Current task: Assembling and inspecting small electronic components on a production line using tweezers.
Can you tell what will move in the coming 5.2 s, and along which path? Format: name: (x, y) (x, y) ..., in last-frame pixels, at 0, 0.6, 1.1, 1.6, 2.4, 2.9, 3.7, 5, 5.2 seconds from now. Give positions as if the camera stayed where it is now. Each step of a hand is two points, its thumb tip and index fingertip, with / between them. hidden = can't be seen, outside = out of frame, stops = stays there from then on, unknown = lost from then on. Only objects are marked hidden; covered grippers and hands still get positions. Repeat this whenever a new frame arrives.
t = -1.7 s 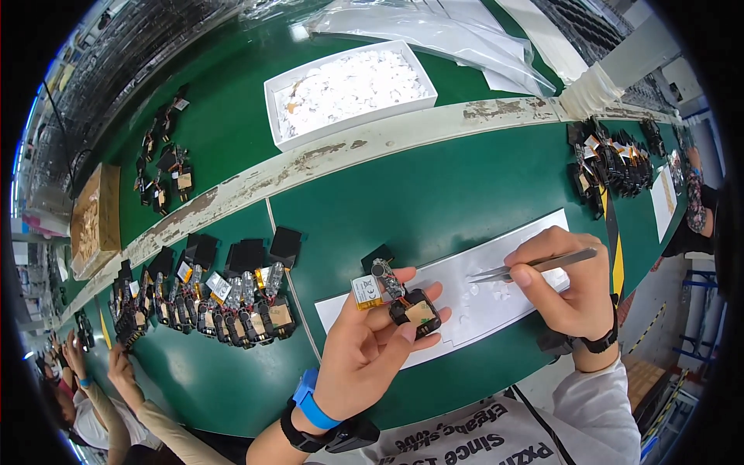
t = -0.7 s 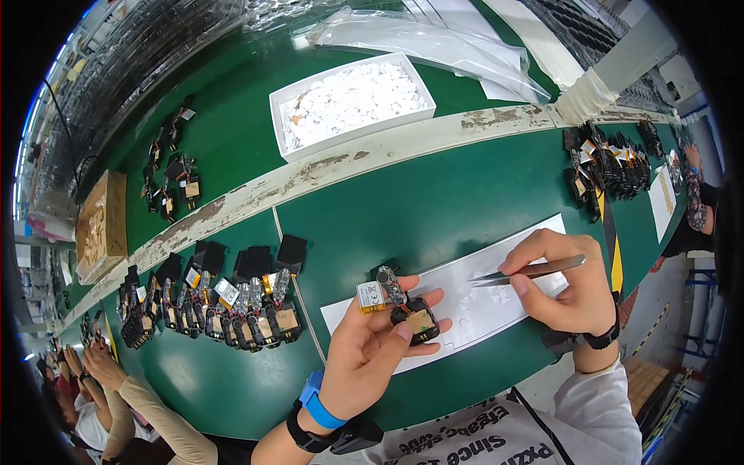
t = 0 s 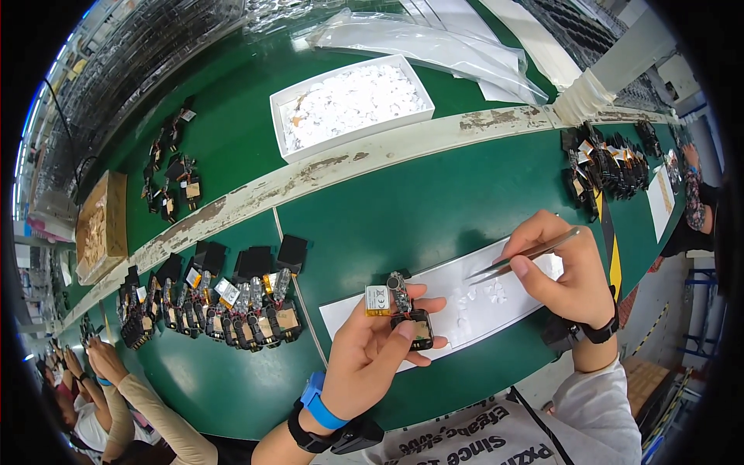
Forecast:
metal tweezers: (525, 255) (497, 270) (513, 263) (493, 307) hidden hidden hidden (481, 306) (478, 315)
black electronic assembly with battery and screen: (403, 309) (412, 311) (413, 306) (428, 327) (424, 287) (401, 302) (407, 320) (406, 315) (412, 321)
left hand: (407, 326)/(416, 285) (423, 330)/(430, 292) (422, 326)/(428, 290) (436, 337)/(447, 325) (441, 293)/(444, 290) (427, 314)/(432, 309) (429, 329)/(428, 322) (422, 324)/(429, 308) (427, 331)/(432, 309)
right hand: (521, 264)/(516, 257) (496, 277)/(497, 268) (508, 270)/(510, 264) (466, 317)/(443, 295) (470, 315)/(454, 313) (456, 325)/(444, 316) (461, 331)/(445, 332) (458, 320)/(454, 294) (446, 337)/(444, 306)

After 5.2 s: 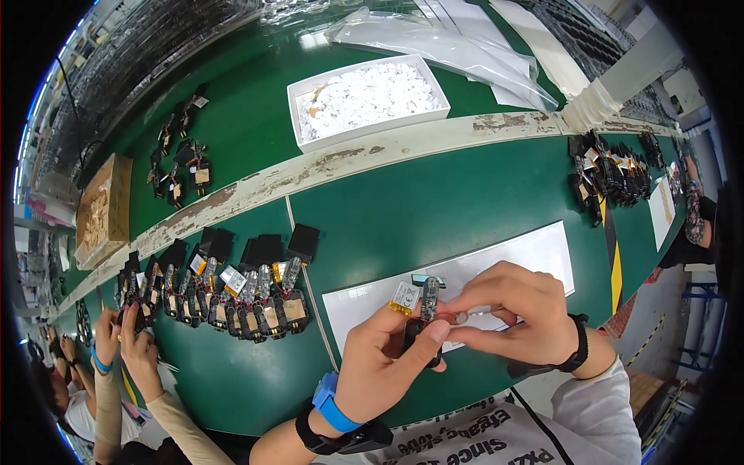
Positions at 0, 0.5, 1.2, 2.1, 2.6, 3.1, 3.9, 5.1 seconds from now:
metal tweezers: (488, 309) (517, 304) (498, 346) (490, 354) (473, 367) (480, 372) (475, 397) hidden
black electronic assembly with battery and screen: (423, 314) (443, 312) (454, 313) (462, 311) (459, 313) (465, 317) (457, 317) (318, 288)
left hand: (438, 325)/(442, 304) (436, 323)/(431, 292) (447, 338)/(443, 300) (456, 354)/(452, 300) (456, 358)/(453, 303) (460, 366)/(454, 308) (452, 372)/(443, 311) (348, 333)/(299, 300)
right hand: (456, 331)/(456, 299) (478, 315)/(474, 298) (479, 331)/(468, 323) (485, 337)/(472, 316) (478, 342)/(479, 317) (486, 342)/(483, 320) (486, 359)/(467, 333) (417, 332)/(396, 306)

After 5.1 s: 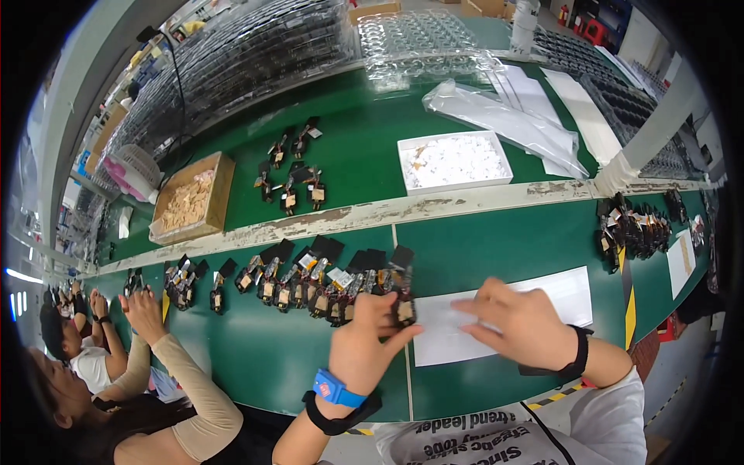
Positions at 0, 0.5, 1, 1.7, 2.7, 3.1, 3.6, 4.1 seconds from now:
metal tweezers: hidden (596, 248) (585, 250) (536, 275) (515, 301) (540, 287) (531, 306) (525, 313)
black electronic assembly with battery and screen: (402, 295) (379, 297) (405, 305) stops
black electronic assembly with battery and screen: (607, 246) (600, 239) (593, 246) (458, 290) (460, 292) (467, 299) (477, 302) (478, 304)
left hand: (419, 332)/(387, 302) (391, 328)/(371, 293) (479, 309)/(481, 285) (469, 317)/(460, 264) (469, 323)/(462, 271) (474, 330)/(470, 272) (474, 330)/(479, 277) (480, 332)/(477, 275)
right hand: (471, 333)/(461, 310) (588, 268)/(595, 257) (582, 268)/(595, 259) (542, 264)/(532, 278) (510, 309)/(514, 304) (543, 278)/(546, 278) (542, 301)/(546, 293) (538, 315)/(541, 300)

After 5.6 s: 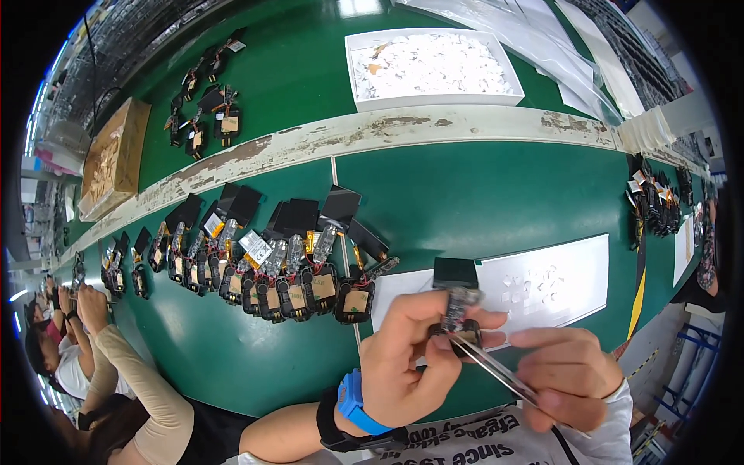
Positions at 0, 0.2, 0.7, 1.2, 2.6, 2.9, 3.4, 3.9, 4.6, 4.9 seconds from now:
metal tweezers: (511, 381) (543, 387) (545, 347) (535, 353) (530, 358) (535, 348) (589, 283) (586, 279) (562, 334) (548, 359)
black electronic assembly with battery and screen: (457, 314) (445, 318) (446, 316) (458, 302) (458, 303) (462, 302) (448, 292) (461, 305) (477, 325) (482, 329)
left hand: (443, 336)/(463, 297) (426, 323)/(445, 301) (438, 329)/(439, 308) (457, 324)/(450, 278) (461, 334)/(462, 288) (459, 330)/(461, 282) (445, 314)/(448, 258) (456, 310)/(466, 282) (475, 331)/(481, 318) (483, 340)/(484, 326)
right hand: (514, 432)/(546, 395) (553, 438)/(584, 396) (534, 371)/(569, 349) (518, 369)/(548, 349) (504, 372)/(544, 352) (529, 365)/(563, 339) (570, 289)/(580, 275) (569, 293)/(574, 276) (558, 310)/(549, 295) (518, 332)/(521, 318)

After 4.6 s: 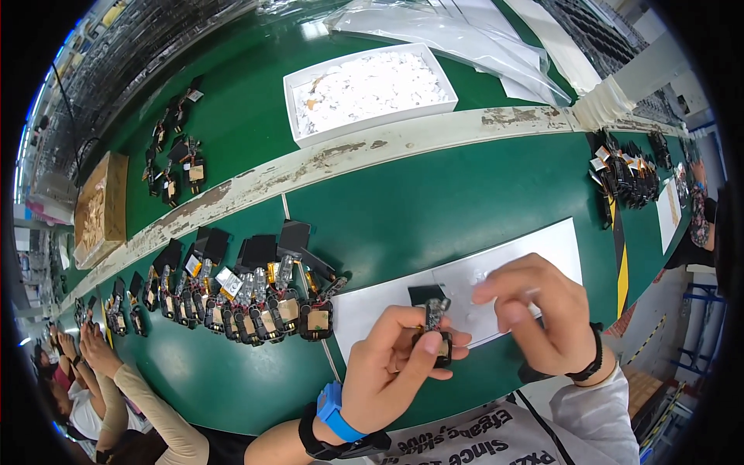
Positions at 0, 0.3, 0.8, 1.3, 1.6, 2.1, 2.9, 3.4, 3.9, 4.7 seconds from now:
metal tweezers: (520, 329) (508, 356) (484, 362) (487, 336) (482, 358) (475, 380) (496, 317) (518, 364) (504, 363) (505, 364)
black electronic assembly with battery and screen: (434, 330) (439, 334) (427, 331) (433, 335) (432, 331) (430, 330) (437, 328) (448, 334) (458, 332) (456, 327)
left hand: (431, 336)/(438, 324) (439, 344)/(442, 330) (432, 340)/(435, 326) (441, 348)/(438, 334) (440, 344)/(439, 331) (437, 338)/(434, 329) (433, 338)/(443, 309) (439, 340)/(430, 310) (452, 364)/(441, 311) (451, 353)/(428, 312)
right hand: (508, 307)/(496, 294) (476, 332)/(470, 320) (463, 348)/(456, 338) (470, 348)/(466, 337) (466, 348)/(468, 336) (481, 337)/(483, 338) (469, 336)/(472, 300) (468, 354)/(486, 324) (475, 347)/(470, 342) (473, 347)/(476, 333)

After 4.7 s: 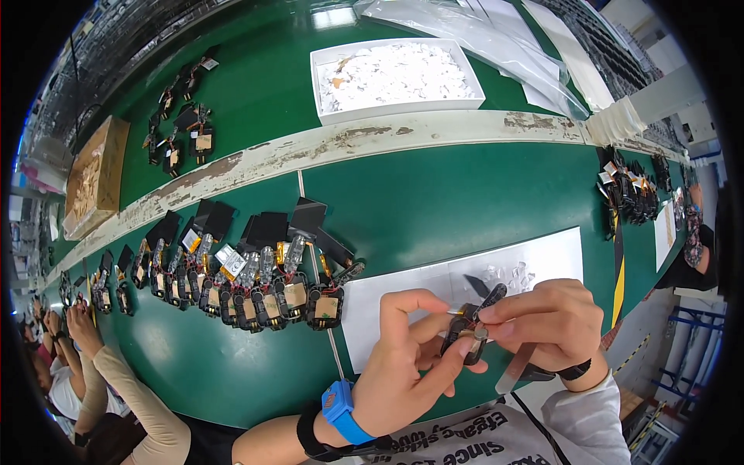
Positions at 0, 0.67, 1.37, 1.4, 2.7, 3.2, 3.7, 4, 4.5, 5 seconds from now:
metal tweezers: (520, 360) (505, 364) (497, 360) (497, 360) (477, 368) (466, 363) (461, 374) (469, 380) (474, 378) (509, 376)
black electronic assembly with battery and screen: (471, 322) (470, 317) (467, 319) (467, 319) (468, 312) (466, 313) (466, 315) (469, 314) (465, 312) (440, 304)
left hand: (463, 349)/(443, 305) (460, 347)/(443, 318) (465, 348)/(440, 317) (464, 348)/(440, 317) (454, 348)/(444, 315) (459, 366)/(439, 319) (445, 356)/(435, 319) (453, 359)/(441, 323) (449, 355)/(440, 321) (424, 316)/(410, 300)
right hand: (486, 343)/(495, 327) (479, 329)/(495, 322) (481, 324)/(488, 322) (481, 324)/(489, 322) (490, 332)/(483, 320) (486, 333)/(478, 320) (484, 342)/(478, 328) (481, 348)/(477, 327) (475, 349)/(475, 326) (500, 346)/(494, 324)

